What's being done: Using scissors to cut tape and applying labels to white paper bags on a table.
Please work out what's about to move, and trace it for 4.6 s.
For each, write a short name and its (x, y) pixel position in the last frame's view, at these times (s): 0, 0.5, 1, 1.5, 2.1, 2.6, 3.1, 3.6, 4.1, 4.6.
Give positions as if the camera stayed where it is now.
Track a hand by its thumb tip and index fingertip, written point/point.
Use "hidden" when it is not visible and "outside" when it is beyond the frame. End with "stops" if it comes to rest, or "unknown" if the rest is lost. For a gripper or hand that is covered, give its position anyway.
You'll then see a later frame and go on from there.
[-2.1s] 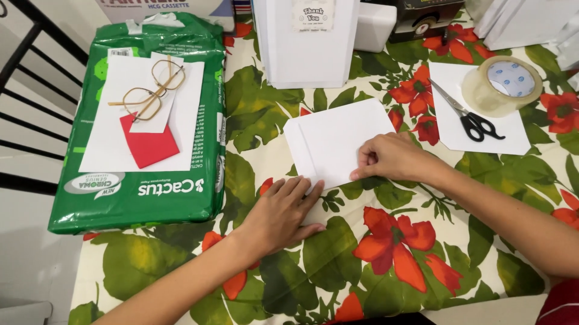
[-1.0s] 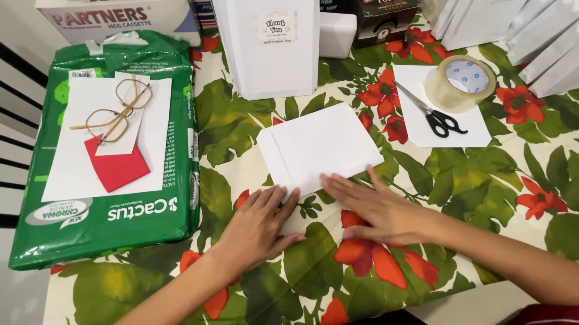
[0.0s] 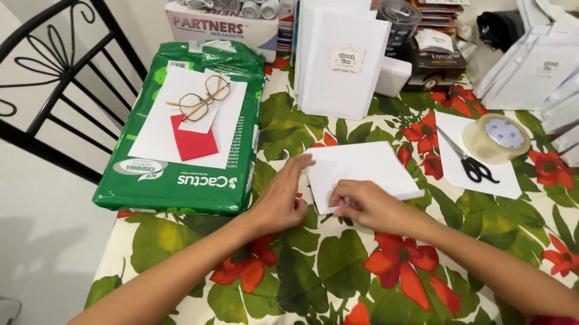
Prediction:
white paper bag: (362, 173) (386, 168) (342, 176) (343, 176) stops
left hand: (296, 201)/(313, 161) (355, 170)/(362, 166) (376, 220)/(361, 197) (377, 214)/(377, 205) (376, 199)/(373, 200) (362, 197)/(353, 199) (335, 193)/(316, 190) (325, 185)/(307, 184) (389, 261)/(367, 199) (339, 251)/(326, 196)
right hand: (334, 212)/(334, 208) (428, 175)/(438, 152) (393, 211)/(397, 208) (393, 210)/(397, 208) (414, 208)/(403, 201) (405, 221)/(382, 204) (400, 221)/(376, 207) (397, 221)/(370, 201) (393, 220)/(371, 208) (395, 221)/(375, 206)

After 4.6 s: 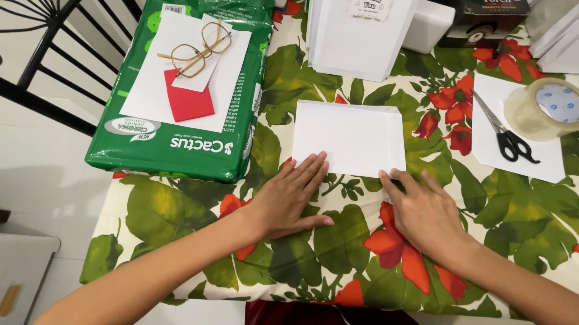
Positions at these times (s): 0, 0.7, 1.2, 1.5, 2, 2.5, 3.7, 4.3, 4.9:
white paper bag: (349, 139) (351, 138) (361, 143) (383, 157) (381, 154) (394, 156) (409, 152) (353, 160) (350, 162)
left hand: (334, 226)/(327, 166) (339, 228)/(329, 165) (315, 164)/(330, 162) (314, 142)/(340, 144) (333, 125)/(341, 134) (351, 138)/(360, 149) (357, 139)/(357, 71) (335, 128)/(332, 113) (330, 129)/(328, 117)
right hand: (402, 197)/(382, 179) (386, 219)/(393, 177) (398, 191)/(397, 186) (381, 225)/(387, 195) (392, 202)/(395, 177) (413, 170)/(414, 149) (473, 139)/(453, 121) outside/(569, 123) (569, 172)/outside

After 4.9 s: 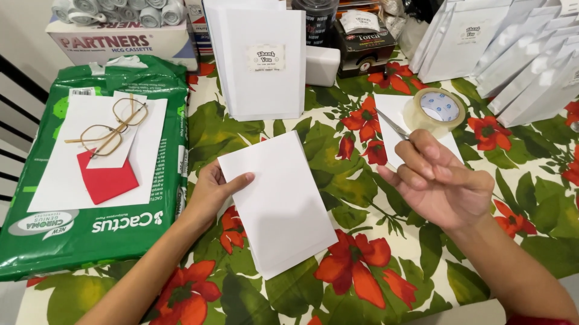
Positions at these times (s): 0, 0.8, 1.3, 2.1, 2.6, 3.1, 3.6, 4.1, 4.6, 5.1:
white paper bag: (278, 202) (283, 214) (272, 209) (272, 209) (285, 213) (281, 210) (275, 199) (273, 186) (275, 188) (276, 196)
Thank You label: hidden hidden hidden hidden hidden (359, 22) (361, 19) (315, 74) (278, 182) (280, 186)
left hand: (252, 176)/(250, 163) (285, 171)/(284, 146) (435, 216)/(440, 192) (349, 158)/(369, 167) (269, 211)/(273, 210) (279, 238)/(275, 188) (282, 260)/(286, 212) (279, 244)/(283, 214) (260, 216)/(244, 185) (277, 227)/(256, 189)
right hand: (432, 176)/(436, 160) (437, 152)/(385, 122) (449, 155)/(385, 135) (422, 197)/(383, 135) (407, 147)/(397, 110) (376, 36)/(376, 25) (374, 30)/(372, 35) (328, 86)/(326, 90) (296, 204)/(288, 188) (296, 210)/(287, 192)

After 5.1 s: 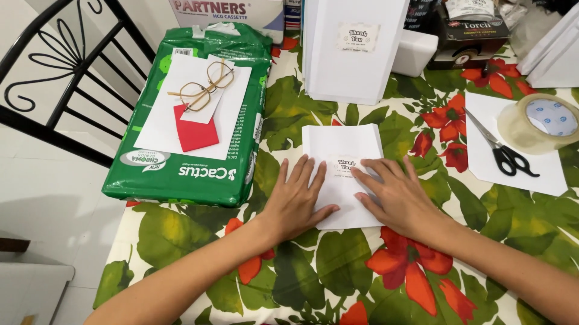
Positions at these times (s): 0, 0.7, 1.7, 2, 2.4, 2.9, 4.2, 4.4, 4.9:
left hand: (338, 206)/(324, 166) (312, 259)/(324, 189) (85, 132)/(28, 120) (229, 133)/(210, 109) (332, 167)/(336, 155) (331, 178)/(335, 174) (328, 179)/(332, 177) (328, 179)/(332, 177) (332, 187)/(335, 175)
right hand: (360, 195)/(354, 175) (360, 197)/(355, 173) (358, 196)/(354, 168) (359, 196)/(353, 175) (403, 173)/(387, 127) (457, 210)/(425, 136) (463, 224)/(440, 147) (456, 222)/(439, 148) (394, 165)/(387, 151)

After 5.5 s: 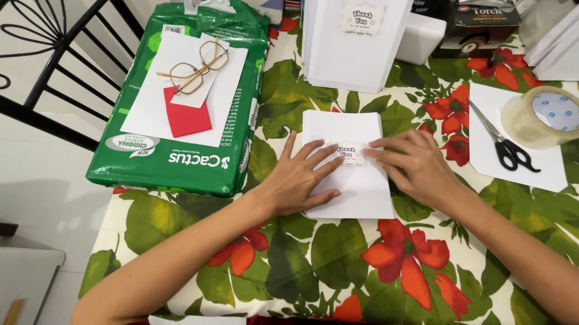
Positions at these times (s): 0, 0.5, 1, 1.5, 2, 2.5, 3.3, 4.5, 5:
white paper bag: (346, 164) (345, 165) (346, 165) (346, 165) (347, 167) (364, 171) stops
Thank You label: (347, 154) (344, 153) (344, 153) (348, 152) (351, 153) (376, 157) stops
roll of clear tape: (543, 117) (543, 117) (543, 117) (543, 117) (543, 117) (546, 117) (527, 129) (472, 157) (478, 155)
left hand: (337, 191)/(340, 161) (340, 194)/(337, 159) (339, 194)/(338, 160) (340, 194)/(341, 159) (340, 190)/(342, 152) (390, 154)/(403, 132) (518, 123)/(528, 98) (522, 111)/(518, 110) (519, 99)/(509, 107)
right hand: (382, 160)/(372, 155) (370, 171)/(363, 159) (371, 170)/(363, 157) (372, 169)/(365, 158) (400, 153)/(397, 133) (530, 135)/(542, 122) (508, 171)/(523, 149) (492, 155)/(476, 149) (516, 159)/(520, 148)

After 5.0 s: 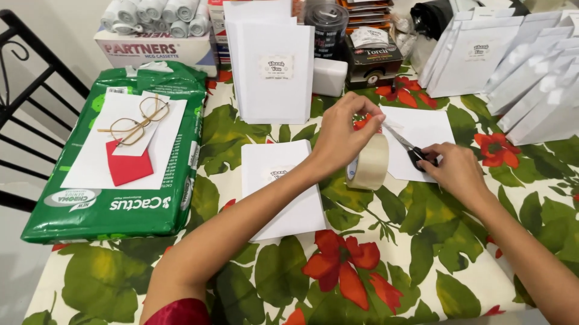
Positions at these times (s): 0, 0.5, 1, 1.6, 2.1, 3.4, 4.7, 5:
black-handled scissors: (412, 150) (412, 153) (442, 132) (424, 128) (425, 128) stops
left hand: (380, 115)/(379, 122) (379, 112)/(379, 123) (381, 113)/(381, 120) (382, 112)/(384, 122) (379, 110)/(384, 121) (374, 109)/(384, 122) (373, 125)/(362, 104) (376, 119)/(362, 100)
right hand: (421, 162)/(423, 153) (423, 169)/(433, 164) (481, 162)/(457, 121) (463, 150)/(437, 122) (463, 149)/(438, 125) (462, 148)/(441, 126) (458, 147)/(442, 124) (459, 146)/(443, 121)

